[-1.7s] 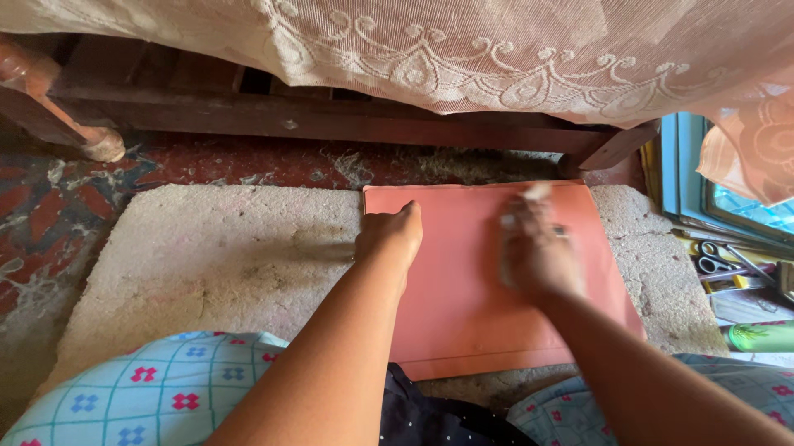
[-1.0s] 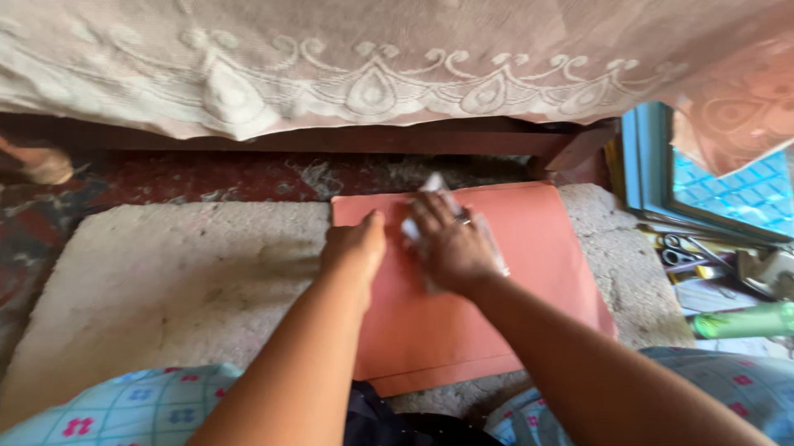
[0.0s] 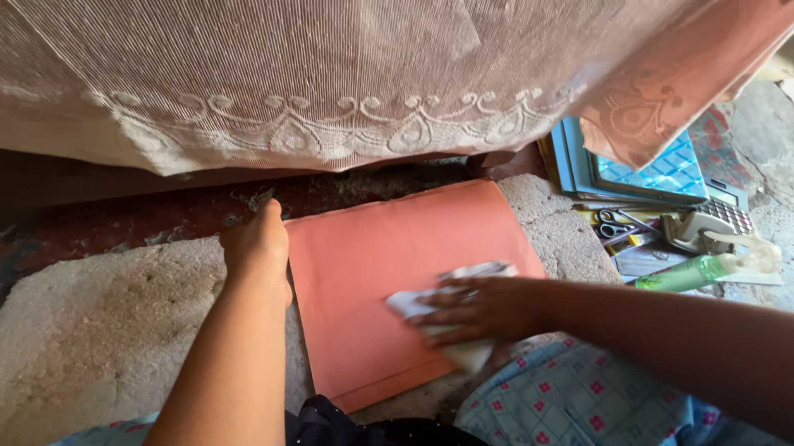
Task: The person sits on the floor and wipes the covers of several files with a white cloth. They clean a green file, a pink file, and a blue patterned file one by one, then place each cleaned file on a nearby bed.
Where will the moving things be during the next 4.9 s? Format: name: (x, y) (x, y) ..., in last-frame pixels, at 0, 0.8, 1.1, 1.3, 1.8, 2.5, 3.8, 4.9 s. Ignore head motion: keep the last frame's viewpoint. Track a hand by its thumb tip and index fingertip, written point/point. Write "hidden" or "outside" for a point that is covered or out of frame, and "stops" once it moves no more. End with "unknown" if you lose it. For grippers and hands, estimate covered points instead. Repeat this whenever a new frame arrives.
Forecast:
white cloth: (453, 312) (368, 279) (469, 243) (490, 267) (373, 257) (389, 304) (586, 251) hidden
left hand: (274, 202)/(257, 216) (289, 200)/(263, 226) (299, 202)/(277, 219) (304, 200)/(284, 215) (313, 201)/(307, 218) (318, 204)/(305, 226) (347, 269)/(334, 270) unknown
right hand: (490, 379)/(425, 341) (331, 310)/(316, 256) (443, 229)/(463, 195) (451, 251)/(486, 221) (340, 269)/(341, 225) (363, 333)/(365, 276) (489, 242)/(495, 225) outside

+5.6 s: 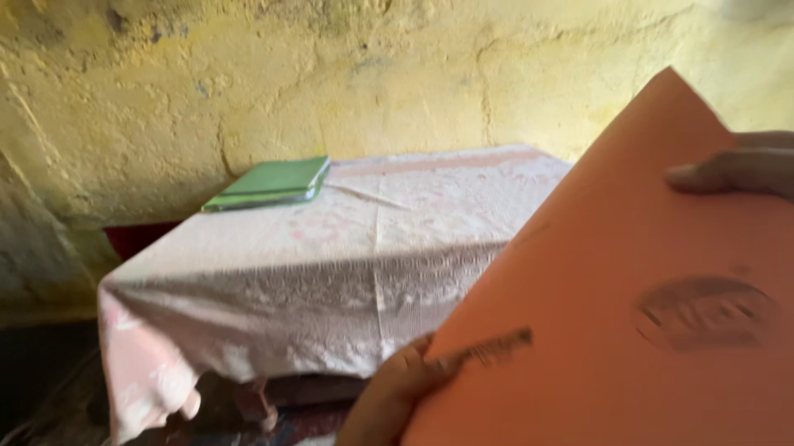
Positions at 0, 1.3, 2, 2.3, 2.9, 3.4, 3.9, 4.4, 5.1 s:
pink paper file: (639, 304) (326, 168) (292, 175) (297, 172) (299, 168) (297, 144) (297, 144) hidden hidden
blue diamond-patterned file: (658, 337) (658, 337) (658, 337) (658, 337) (658, 337) (658, 337) (658, 337) (658, 337) (630, 324)
left hand: (442, 339)/(464, 322) (275, 188)/(273, 180) (227, 206)/(221, 201) (229, 200)/(223, 205) (244, 189)/(232, 189) (382, 183)/(382, 184) (567, 293)/(565, 287) (605, 326)/(594, 318) (607, 334)/(573, 342)
right hand: (638, 174)/(619, 189) (379, 170)/(380, 172) (330, 185)/(331, 184) (332, 180)/(341, 173) (344, 167)/(342, 171) (458, 166)/(451, 167) (656, 252)/(648, 251) (702, 313)/(697, 312) (650, 345)/(647, 357)

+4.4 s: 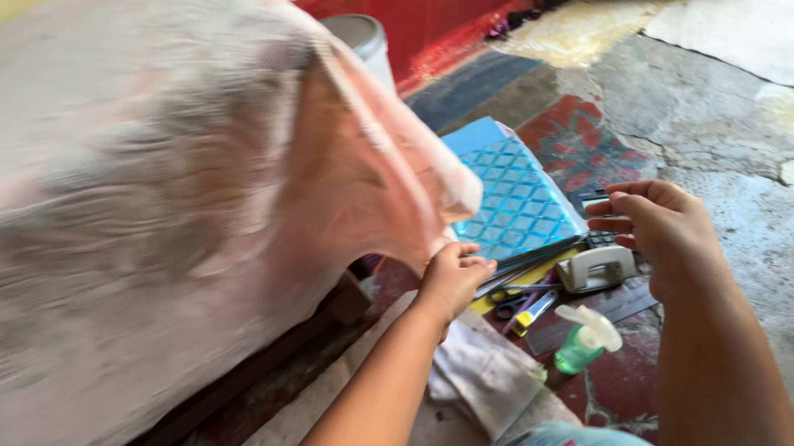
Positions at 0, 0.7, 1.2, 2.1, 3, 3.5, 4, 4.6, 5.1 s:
white cloth: (484, 369) (484, 369) (484, 369) (484, 369) (369, 401) (388, 352) (335, 374) (345, 437) (382, 402)
blue diamond-patterned file: (511, 204) (550, 203) (577, 201) (394, 416) outside outside outside outside outside
left hand: (493, 265)/(479, 249) (509, 240)/(477, 260) (553, 234)/(555, 244) (321, 423)/(357, 408) (293, 443)/(321, 427) (291, 443)/(320, 432) (304, 437)/(326, 429) (309, 440)/(328, 427) (306, 434)/(324, 426)
right hand: (618, 196)/(610, 192) (560, 247)/(562, 255) (585, 214)/(610, 190) (445, 306)/(428, 268) (372, 409)/(362, 370) (384, 346)/(371, 316) (337, 381)/(320, 356) outside/(344, 444) outside/(379, 420)

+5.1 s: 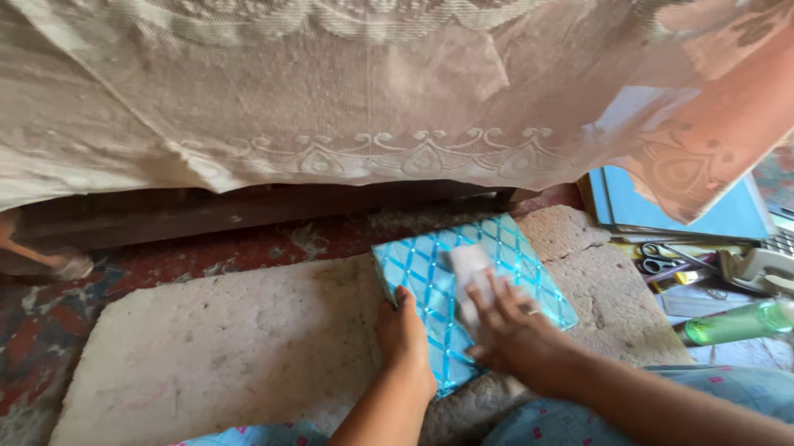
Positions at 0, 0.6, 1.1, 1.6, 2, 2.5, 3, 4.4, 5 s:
white cloth: (480, 295) (512, 246) (501, 252) (479, 275) (545, 249) (498, 198) (441, 250) (548, 283) (431, 282)
blue diamond-patterned file: (469, 297) (465, 303) (473, 304) (468, 281) (529, 275) (499, 293) (479, 311) (472, 310) (480, 298)
left hand: (402, 288)/(405, 294) (404, 286)/(411, 298) (419, 283)/(425, 295) (382, 277)/(402, 279) (441, 238)/(438, 251) (452, 257)/(461, 271) (374, 279)/(381, 289) (387, 288)/(394, 306) (379, 282)/(389, 289)
right hand: (475, 359)/(468, 310) (491, 265)/(499, 230) (492, 259)/(493, 240) (494, 322)/(463, 264) (554, 260)/(532, 241) (508, 243)/(488, 188) (466, 291)/(446, 263) (564, 329)/(543, 283) (462, 336)/(439, 299)

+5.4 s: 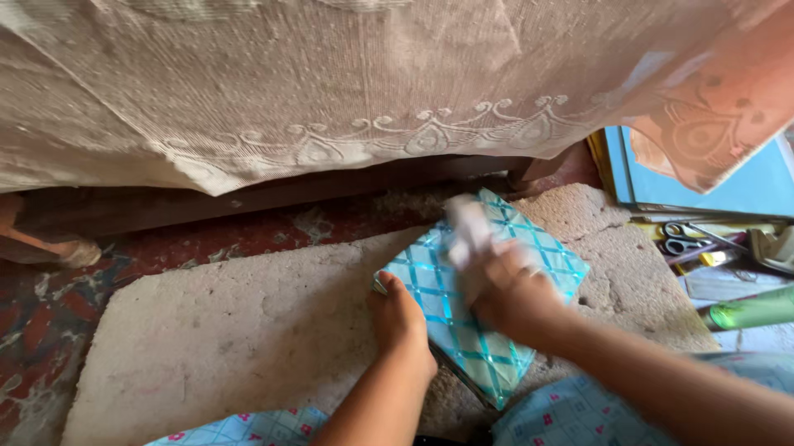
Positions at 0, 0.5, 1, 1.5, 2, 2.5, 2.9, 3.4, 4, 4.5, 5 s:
white cloth: (471, 242) (505, 217) (421, 250) (578, 298) (471, 249) (509, 223) (424, 264) (493, 324) (514, 290) (522, 222) (468, 211)
blue diamond-patterned file: (484, 295) (479, 302) (498, 295) (487, 299) (491, 303) (484, 300) (503, 296) (490, 282) (491, 291) (482, 290) (511, 287)
left hand: (382, 273)/(388, 283) (376, 281)/(387, 298) (379, 275)/(398, 293) (380, 279)/(391, 303) (381, 283)/(397, 306) (380, 280)/(389, 303) (386, 280)/(403, 288) (391, 279)/(409, 286) (393, 272)/(403, 283) (439, 280)/(420, 272) (483, 288)/(448, 257)
right hand: (481, 304)/(479, 256) (495, 245)/(497, 209) (441, 305)/(425, 252) (539, 263)/(573, 277) (464, 272)/(464, 237) (505, 248)/(501, 205) (452, 290)/(437, 246) (487, 377)/(516, 310) (521, 311)/(525, 294) (504, 239)/(517, 202) (469, 239)/(454, 201)

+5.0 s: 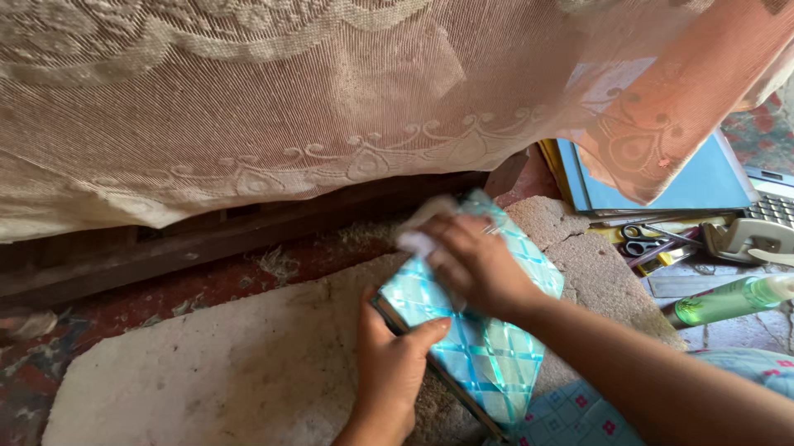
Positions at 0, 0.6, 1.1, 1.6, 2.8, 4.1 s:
white cloth: (428, 235) (554, 225) (556, 213) (587, 237) (424, 239) (439, 267)
blue diamond-patterned file: (474, 310) (468, 283) (443, 249) (481, 277) (475, 292) (446, 287)
left hand: (446, 314)/(412, 284) (423, 302)/(402, 277) (312, 262)/(339, 249) (398, 297)/(412, 291) (439, 346)/(433, 293) (393, 291)/(391, 288)
right hand: (431, 264)/(414, 227) (570, 163)/(553, 168) (564, 157)/(555, 155) (562, 209)/(559, 188) (426, 281)/(414, 235) (432, 296)/(430, 256)

